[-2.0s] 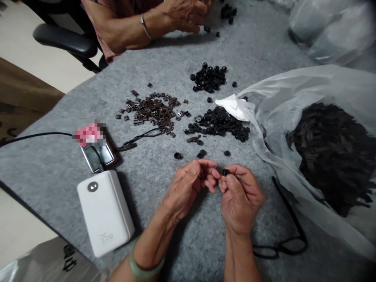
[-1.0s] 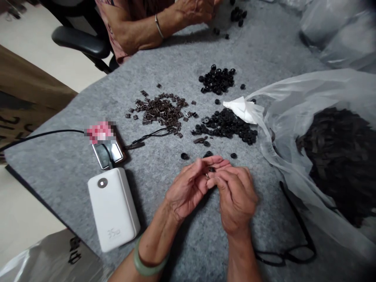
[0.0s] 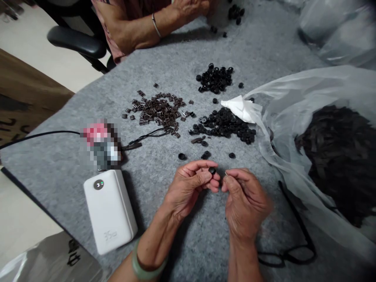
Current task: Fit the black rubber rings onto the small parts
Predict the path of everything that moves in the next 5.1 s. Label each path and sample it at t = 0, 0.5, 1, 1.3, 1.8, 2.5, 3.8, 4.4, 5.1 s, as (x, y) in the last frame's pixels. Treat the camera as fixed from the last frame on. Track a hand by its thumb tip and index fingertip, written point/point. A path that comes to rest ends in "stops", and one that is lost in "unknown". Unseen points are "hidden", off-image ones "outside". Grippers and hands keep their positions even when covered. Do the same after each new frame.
small black round plastic part: (212, 171) (216, 175) (215, 174) (219, 176) (220, 178) (219, 177) (185, 157) (212, 172) (217, 176)
black rubber ring: hidden hidden hidden hidden hidden hidden (203, 177) (228, 174) (221, 176)
small metal clip: (226, 175) (221, 175) (221, 178) (221, 179) (221, 178) (221, 178) (187, 156) (215, 173) hidden
left hand: (217, 174)/(216, 167) (217, 175)/(219, 171) (217, 173)/(218, 172) (221, 176)/(219, 174) (223, 179)/(221, 178) (220, 176)/(218, 176) (188, 157)/(183, 157) (214, 172)/(211, 170) (219, 177)/(216, 174)
right hand: (227, 178)/(225, 175) (226, 179)/(223, 177) (225, 181)/(230, 182) (224, 182)/(231, 182) (222, 182)/(229, 185) (226, 178)/(224, 180) (206, 180)/(200, 172) (231, 174)/(225, 172) (219, 180)/(220, 174)

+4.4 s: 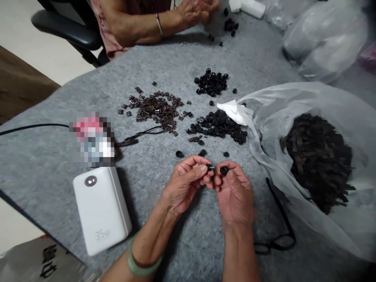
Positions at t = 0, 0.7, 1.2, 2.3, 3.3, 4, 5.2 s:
small black round plastic part: (210, 168) (214, 172) (215, 173) (214, 171) (213, 170) (215, 172) (216, 172)
black rubber ring: (224, 170) (217, 172) (217, 173) (216, 171) (215, 170) (216, 172) (218, 172)
left hand: (213, 167)/(209, 166) (217, 171)/(213, 170) (217, 173)/(211, 171) (216, 170)/(213, 171) (216, 172)/(214, 163) (216, 172)/(211, 176) (219, 173)/(219, 171)
right hand: (227, 169)/(220, 168) (215, 176)/(216, 170) (215, 176)/(216, 171) (215, 177)/(216, 172) (212, 177)/(212, 167) (214, 177)/(211, 164) (215, 178)/(216, 165)

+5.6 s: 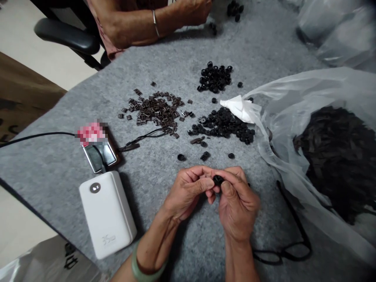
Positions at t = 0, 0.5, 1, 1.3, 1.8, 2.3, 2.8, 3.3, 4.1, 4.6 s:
left hand: (219, 180)/(221, 179) (214, 175)/(212, 176) (220, 178)/(218, 174) (219, 178)/(222, 173) (218, 178)/(224, 172) (218, 176)/(218, 170) (220, 179)/(217, 172) (221, 178)/(218, 178) (220, 178)/(215, 193) (220, 176)/(214, 195)
right hand: (222, 183)/(217, 174) (217, 182)/(215, 172) (220, 179)/(218, 170) (221, 180)/(218, 171) (223, 178)/(221, 174) (219, 182)/(219, 174) (216, 181)/(218, 171) (218, 180)/(218, 173) (213, 184)/(211, 172) (215, 186)/(213, 175)

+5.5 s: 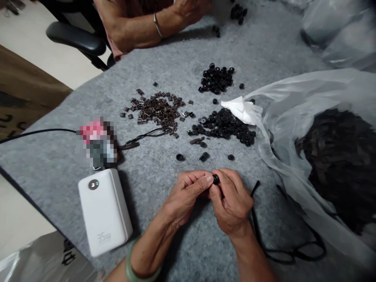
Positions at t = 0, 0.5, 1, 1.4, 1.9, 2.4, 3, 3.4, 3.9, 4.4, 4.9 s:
left hand: (219, 177)/(216, 193) (219, 181)/(214, 193) (217, 181)/(211, 198) (218, 181)/(224, 178) (221, 183)/(224, 174) (221, 184)/(225, 176) (221, 184)/(224, 181) (220, 182)/(223, 180) (219, 177)/(221, 177) (220, 183)/(225, 177) (223, 185)/(223, 178)
right hand: (216, 182)/(214, 173) (214, 185)/(211, 173) (211, 188)/(209, 179) (219, 182)/(209, 168) (228, 171)/(215, 183) (226, 175)/(214, 182) (222, 177)/(211, 183) (223, 176)/(211, 179) (221, 173)/(211, 182) (226, 171)/(213, 174) (219, 177)/(218, 176)

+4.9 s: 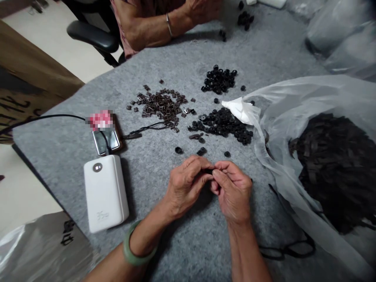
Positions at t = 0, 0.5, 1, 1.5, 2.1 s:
left hand: (215, 176)/(216, 170) (218, 181)/(218, 177) (211, 173)/(207, 168) (213, 173)/(212, 170) (208, 176)/(207, 179)
right hand: (212, 169)/(212, 170) (215, 177)/(214, 178) (216, 170)/(214, 173) (212, 169)/(211, 169) (214, 173)/(210, 175)

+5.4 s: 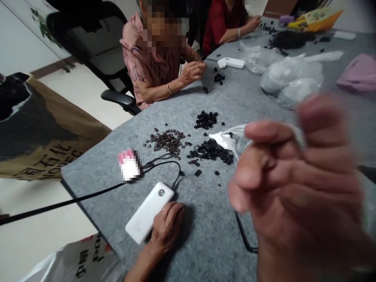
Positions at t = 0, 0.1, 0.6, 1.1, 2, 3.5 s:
small black round plastic part: hidden hidden (196, 175) (202, 179) (204, 180) hidden
black rubber ring: hidden hidden (197, 175) (203, 179) (204, 180) hidden

